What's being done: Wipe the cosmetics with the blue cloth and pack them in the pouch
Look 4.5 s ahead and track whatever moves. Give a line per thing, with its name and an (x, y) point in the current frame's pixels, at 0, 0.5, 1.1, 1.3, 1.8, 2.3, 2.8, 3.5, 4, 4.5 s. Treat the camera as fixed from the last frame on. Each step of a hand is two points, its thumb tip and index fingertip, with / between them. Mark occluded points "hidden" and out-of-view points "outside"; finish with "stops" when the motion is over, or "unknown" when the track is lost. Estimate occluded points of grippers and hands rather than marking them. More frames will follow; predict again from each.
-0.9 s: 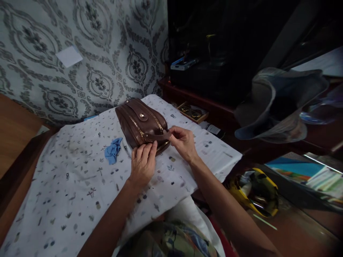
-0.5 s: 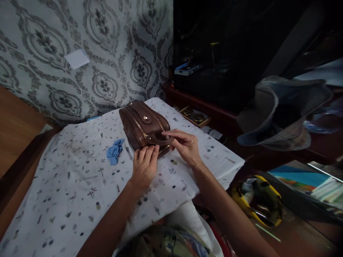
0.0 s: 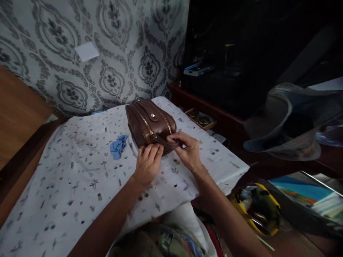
left hand: (159, 155)/(162, 145) (158, 155)/(163, 144) (158, 155)/(162, 147) (158, 155)/(163, 146) (158, 156)/(162, 149) (161, 159)/(164, 152) (159, 157)/(163, 148) (159, 156)/(164, 146) (158, 156)/(163, 146) (158, 157)/(161, 153)
right hand: (169, 139)/(167, 142) (167, 132)/(170, 144) (155, 133)/(152, 118) (155, 130)/(153, 119) (155, 141)/(149, 139) (155, 155)/(149, 151) (177, 153)/(172, 146) (171, 147)/(173, 143) (171, 146)/(176, 141) (162, 154)/(162, 158)

